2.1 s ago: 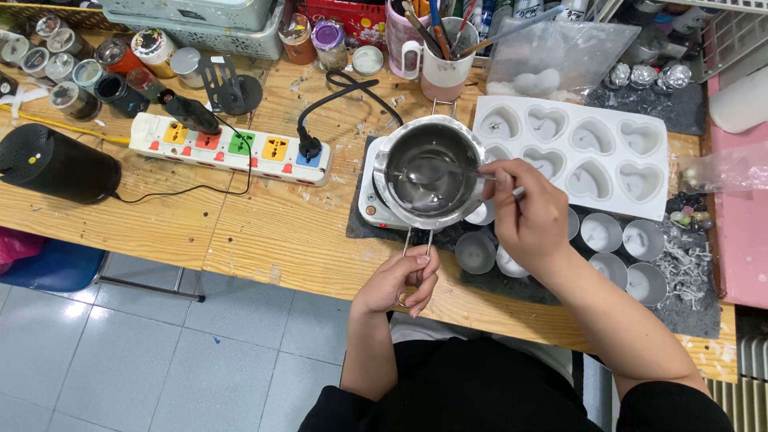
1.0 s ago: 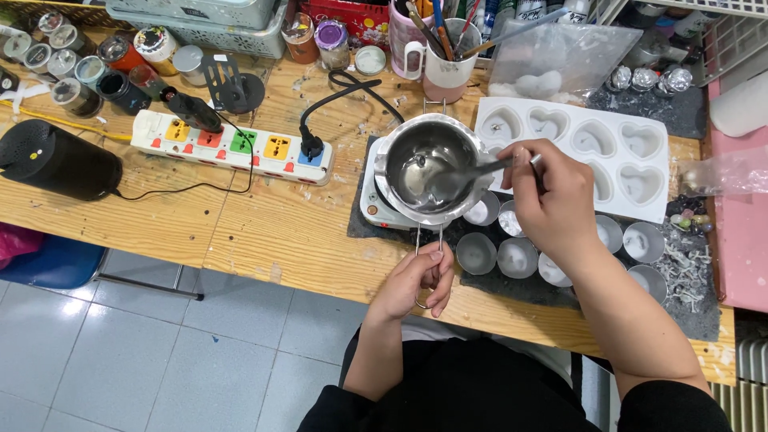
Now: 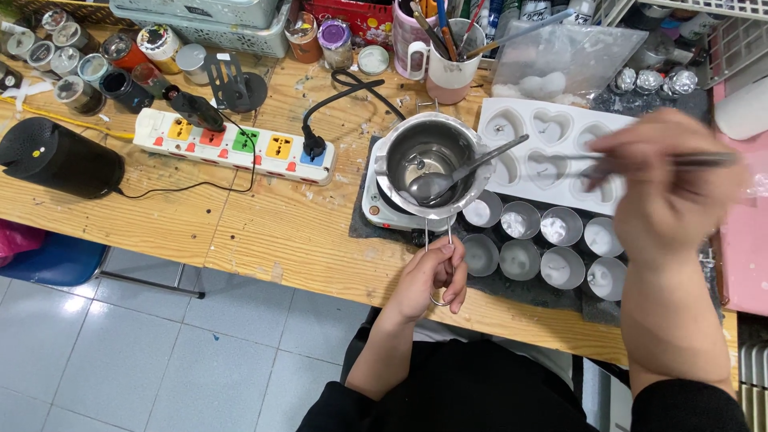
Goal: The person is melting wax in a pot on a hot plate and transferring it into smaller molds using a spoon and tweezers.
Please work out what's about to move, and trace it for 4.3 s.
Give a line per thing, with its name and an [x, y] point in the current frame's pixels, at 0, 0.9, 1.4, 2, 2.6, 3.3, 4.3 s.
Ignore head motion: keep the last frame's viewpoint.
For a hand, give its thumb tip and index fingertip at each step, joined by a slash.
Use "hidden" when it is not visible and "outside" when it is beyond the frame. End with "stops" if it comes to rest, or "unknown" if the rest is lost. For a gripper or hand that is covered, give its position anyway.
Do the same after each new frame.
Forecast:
metal tweezers: [636, 158] [440, 163] [436, 160] [438, 154] [450, 152] [452, 151] [430, 160]
right hand: [652, 139]/[614, 142] [436, 171]/[440, 158] [434, 167]/[441, 161] [438, 159]/[441, 145] [446, 161]/[451, 145] [441, 161]/[448, 144] [450, 182]/[453, 172]

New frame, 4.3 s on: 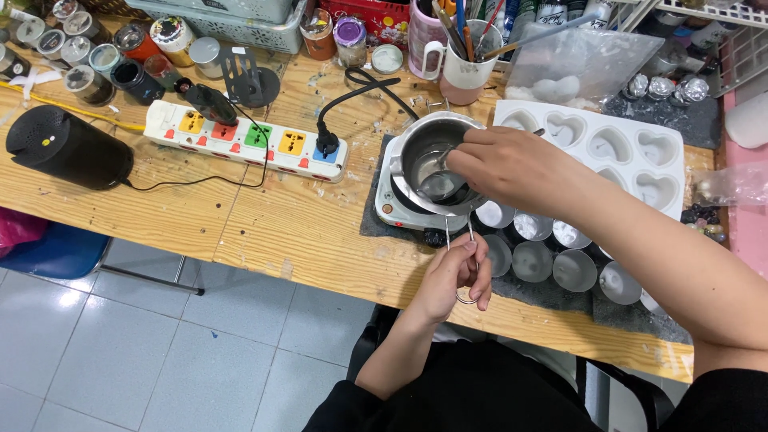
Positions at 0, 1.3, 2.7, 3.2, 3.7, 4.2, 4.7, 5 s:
steel melting pot with wire handle: [443, 164] [432, 160] [434, 165] [433, 163] [435, 161] [435, 163] [426, 165] [423, 165]
metal tweezers: [446, 156] outside [700, 230] [614, 244] [557, 244] [640, 221] [458, 123] [437, 128]
small round tealight cup: [497, 257] [497, 257] [497, 257] [497, 257] [497, 257] [539, 222] [429, 150] [416, 159]
left hand: [470, 242]/[477, 260] [445, 233]/[455, 253] [450, 244]/[458, 263] [449, 243]/[457, 262] [452, 241]/[460, 260] [452, 244]/[460, 263] [447, 245]/[454, 263] [446, 243]/[453, 260]
right hand: [466, 179]/[470, 169] outside [712, 227]/[716, 240] [593, 239]/[611, 230] [543, 244]/[559, 235] [621, 218]/[660, 209] [446, 137]/[455, 115] [430, 140]/[438, 119]

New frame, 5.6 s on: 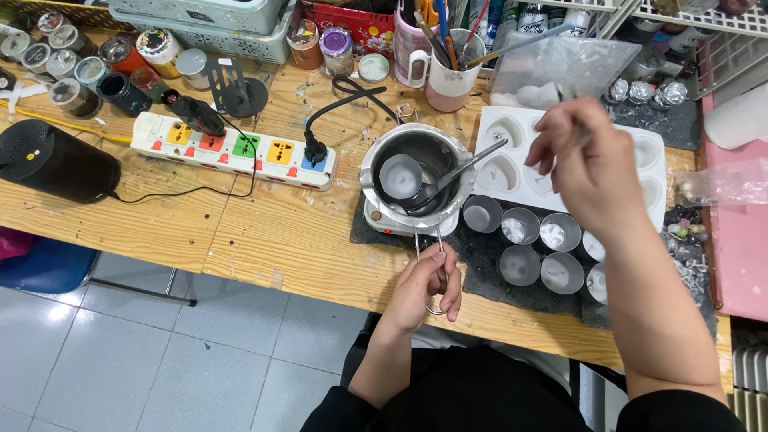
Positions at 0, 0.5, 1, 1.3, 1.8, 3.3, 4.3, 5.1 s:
metal spoon: [454, 175] [447, 172] [467, 157] [476, 168] [474, 194] [442, 214] [461, 195] [471, 192]
metal tweezers: [569, 114] [507, 127] [552, 122] [586, 149] [574, 178] [473, 202] [495, 191] [523, 173]
small round tealight cup: [401, 178] [401, 178] [401, 178] [423, 188] [429, 184] [436, 175] [419, 167] [417, 171]
left hand: [439, 252]/[447, 269] [437, 253]/[445, 270] [438, 256]/[444, 274] [435, 259]/[439, 276] [432, 261]/[433, 278] [419, 260]/[421, 279] [424, 256]/[427, 274] [438, 256]/[443, 273]
right hand: [553, 120]/[542, 126] [481, 140]/[481, 142] [515, 152]/[511, 151] [541, 174]/[537, 174] [529, 202]/[531, 201] [477, 250]/[461, 233] [491, 232]/[485, 221] [510, 214]/[501, 205]

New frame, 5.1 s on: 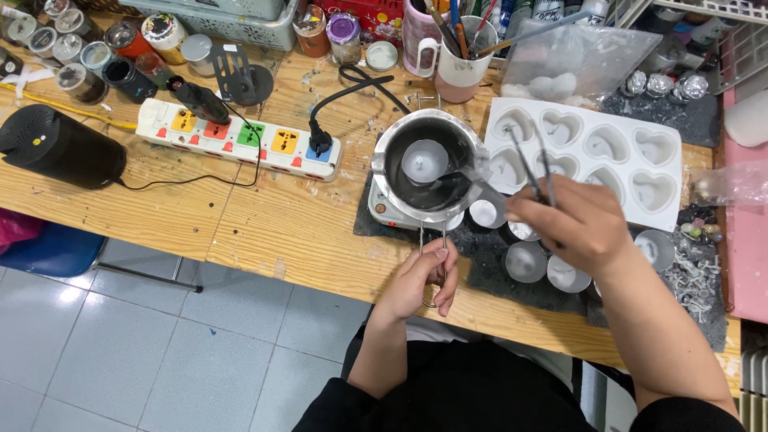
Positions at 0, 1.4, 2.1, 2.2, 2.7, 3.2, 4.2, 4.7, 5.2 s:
metal spoon: [480, 184] [451, 170] [468, 167] [470, 148] [465, 178] [468, 161] [473, 165] [470, 169] [467, 185]
metal tweezers: [535, 166] [471, 131] [505, 131] [507, 133] [481, 155] [477, 152] [500, 146] [476, 154] [493, 153]
small round tealight cup: [425, 161] [422, 180] [412, 176] [421, 173] [422, 182] [422, 178] [417, 170] [431, 179] [420, 175]
left hand: [443, 249]/[447, 267] [455, 247]/[462, 266] [455, 244]/[463, 262] [456, 244]/[464, 264] [457, 242]/[465, 263] [459, 243]/[466, 265] stops
right hand: [519, 208]/[510, 198] [478, 193]/[464, 172] [501, 192]/[496, 179] [509, 178]/[497, 165] [499, 210]/[485, 195] [510, 196]/[486, 181] [507, 201]/[495, 184] [516, 206]/[487, 193] [496, 216]/[486, 199]

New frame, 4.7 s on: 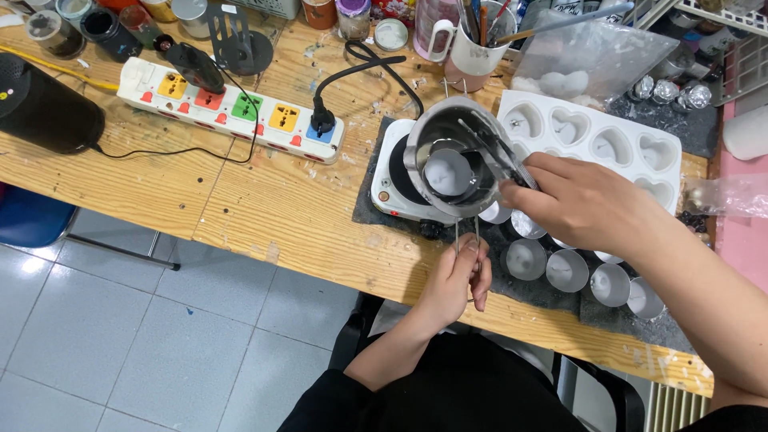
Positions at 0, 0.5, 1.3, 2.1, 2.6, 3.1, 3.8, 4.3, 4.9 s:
steel melting pot with wire handle: [457, 156] [456, 155] [451, 156] [449, 155] [449, 154] [451, 152] [445, 148] [435, 138] [429, 138]
metal spoon: [490, 166] [487, 182] [503, 165] [490, 176] [478, 179] [479, 180] [491, 166] [465, 150] [486, 145]
metal tweezers: [498, 150] [518, 151] [559, 124] [526, 140] [514, 162] [498, 147] [516, 140] [466, 129] [526, 87]
small round tealight cup: [448, 173] [439, 167] [450, 161] [448, 172] [451, 166] [444, 150] [467, 158] [442, 142] [454, 161]
left hand: [473, 240]/[481, 262] [471, 236]/[479, 261] [469, 241]/[476, 261] [467, 238]/[476, 258] [460, 239]/[466, 259] [439, 237]/[437, 258] [353, 206]/[363, 197] [334, 157]/[339, 155] [327, 109]/[312, 99]
right hand: [534, 207]/[507, 191] [514, 216]/[507, 198] [549, 187]/[540, 178] [518, 205]/[517, 194] [513, 217]/[504, 200] [499, 202]/[488, 186] [512, 200]/[508, 184] [488, 184]/[475, 175] [499, 161]/[506, 155]

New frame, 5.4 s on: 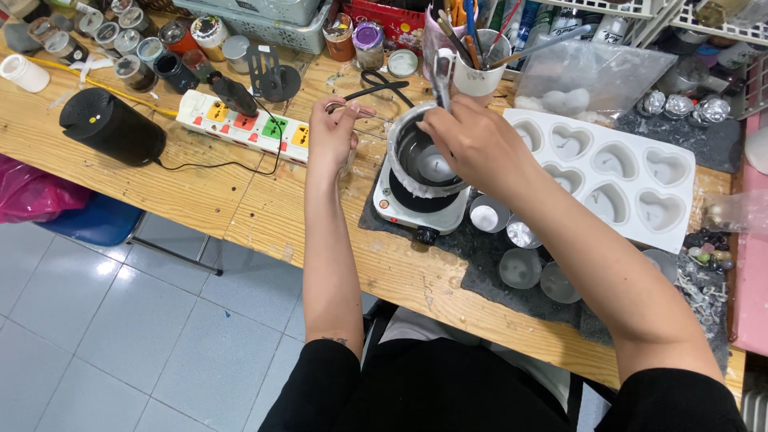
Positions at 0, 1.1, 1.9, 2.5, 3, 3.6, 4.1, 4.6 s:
metal spoon: hidden [433, 138] [424, 146] [442, 171] [465, 159] [469, 151] [451, 179] [432, 170]
metal tweezers: [443, 82] [461, 96] [449, 120] [464, 153] [518, 133] [523, 128] [478, 142] [453, 151]
small round tealight cup: [437, 164] [434, 167] [430, 171] [440, 157] [428, 147] [416, 156] [425, 171] [417, 170]
left hand: [354, 101]/[345, 99] [352, 105]/[343, 107] [350, 108]/[341, 108] [345, 113]/[333, 116] [363, 206]/[359, 187] [481, 249]/[492, 253] [499, 244]/[512, 254] [483, 229]/[505, 251]
right hand: [428, 128]/[439, 121] [444, 148]/[447, 142] [439, 155]/[441, 147] [481, 192]/[456, 181] [505, 179]/[495, 171] [498, 171]/[497, 161] [477, 195]/[467, 181] [464, 199]/[449, 182]

